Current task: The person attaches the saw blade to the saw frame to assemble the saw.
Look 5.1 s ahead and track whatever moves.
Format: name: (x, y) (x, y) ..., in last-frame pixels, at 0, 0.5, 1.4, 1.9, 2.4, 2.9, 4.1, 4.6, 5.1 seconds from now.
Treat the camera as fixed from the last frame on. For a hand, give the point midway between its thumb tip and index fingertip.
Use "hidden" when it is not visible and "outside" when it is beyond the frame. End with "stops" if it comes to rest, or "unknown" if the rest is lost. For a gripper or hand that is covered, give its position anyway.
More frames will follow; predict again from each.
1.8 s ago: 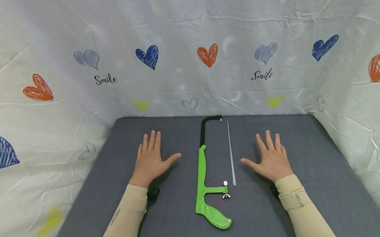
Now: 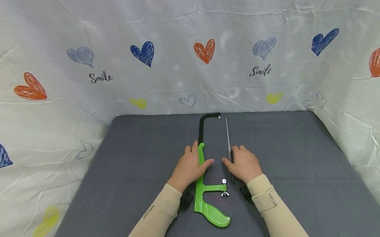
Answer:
right hand: (216, 154) (220, 163) (221, 164) (221, 163) (220, 162) (219, 160) (213, 156) stops

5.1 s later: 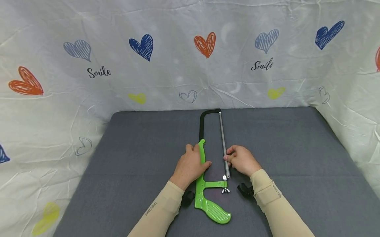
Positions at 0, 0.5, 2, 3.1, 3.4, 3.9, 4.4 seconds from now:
right hand: (213, 154) (212, 155) (212, 158) (215, 182) (215, 185) stops

